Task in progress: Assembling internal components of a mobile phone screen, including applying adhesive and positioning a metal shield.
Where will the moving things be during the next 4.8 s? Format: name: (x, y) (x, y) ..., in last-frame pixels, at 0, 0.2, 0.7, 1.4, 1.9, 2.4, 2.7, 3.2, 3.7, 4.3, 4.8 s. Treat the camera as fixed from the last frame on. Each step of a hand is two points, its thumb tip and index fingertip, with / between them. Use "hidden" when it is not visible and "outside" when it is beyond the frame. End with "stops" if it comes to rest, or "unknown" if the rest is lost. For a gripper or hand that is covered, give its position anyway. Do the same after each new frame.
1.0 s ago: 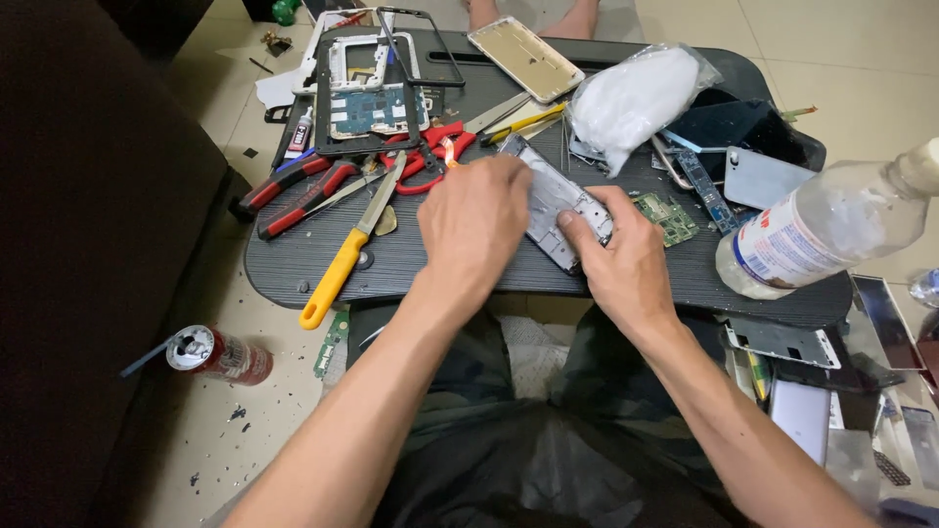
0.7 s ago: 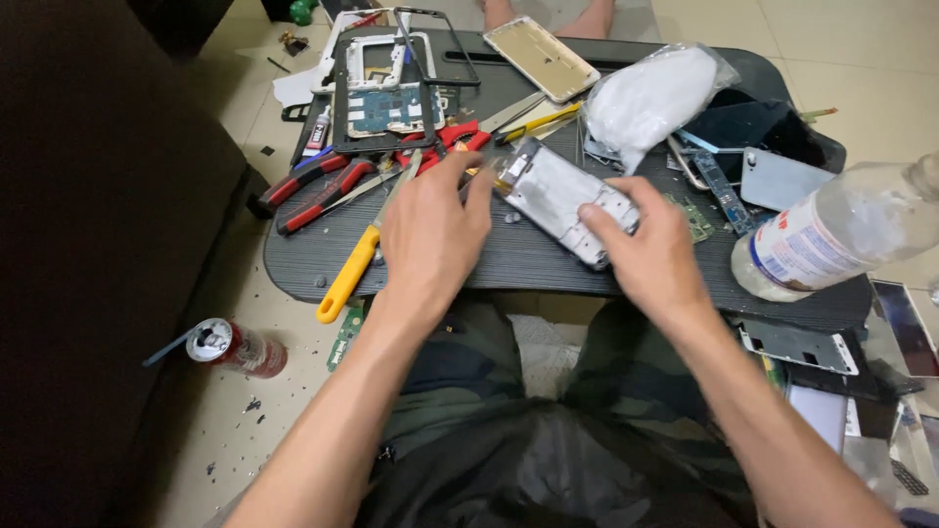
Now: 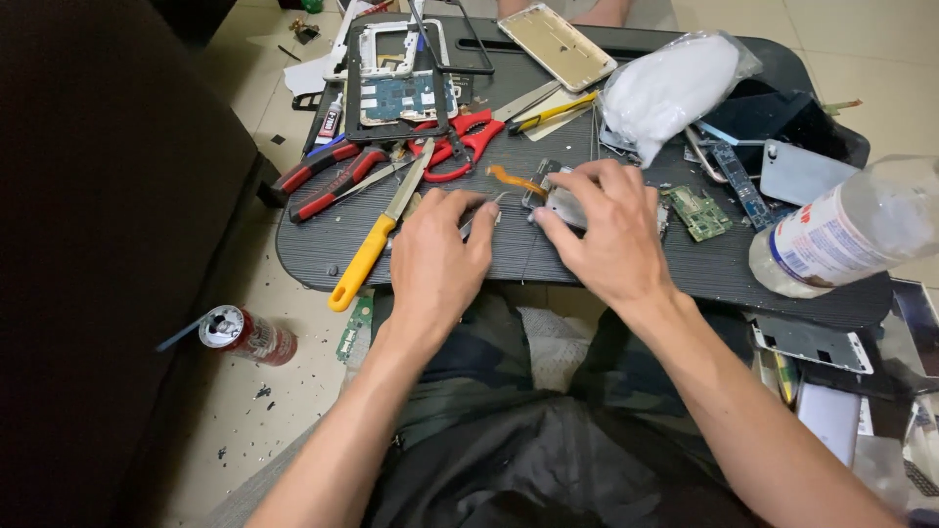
thin metal tweezers: (481, 210) (484, 216) (487, 216) (495, 229) (501, 229) (486, 230) (475, 228) (480, 220) (482, 219) (483, 221) (479, 230)
left hand: (487, 207)/(481, 201) (490, 212)/(483, 208) (498, 216)/(490, 212) (498, 231)/(505, 224) (503, 230)/(504, 223) (496, 239)/(491, 223) (489, 230)/(488, 227) (488, 226)/(482, 236) (489, 227)/(479, 246) (490, 228)/(481, 244) (488, 225)/(478, 238)
right hand: (546, 211)/(553, 183) (538, 195)/(540, 165) (573, 198)/(579, 173) (534, 223)/(555, 178) (532, 225)/(553, 180) (533, 225)/(553, 180) (533, 225)/(553, 181) stops

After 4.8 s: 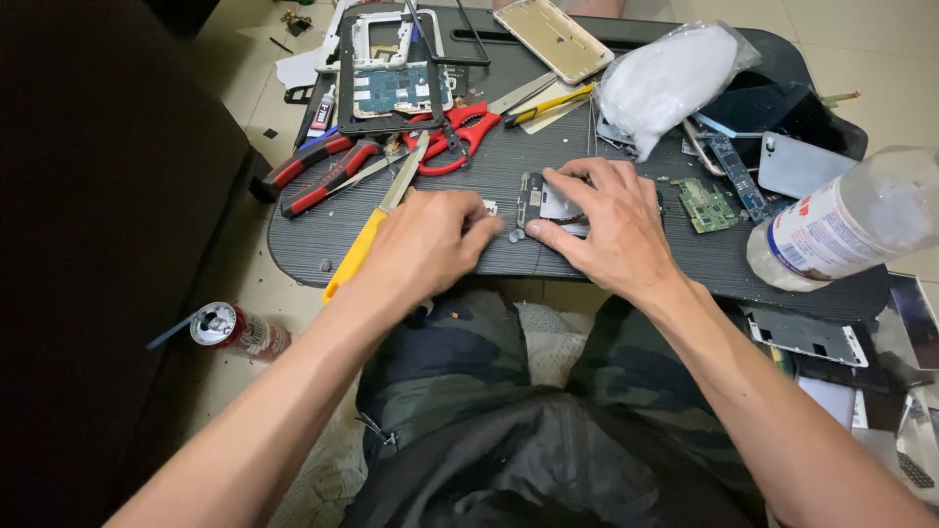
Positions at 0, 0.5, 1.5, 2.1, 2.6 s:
thin metal tweezers: (477, 224) (480, 216) (481, 211) (482, 217) (487, 206)

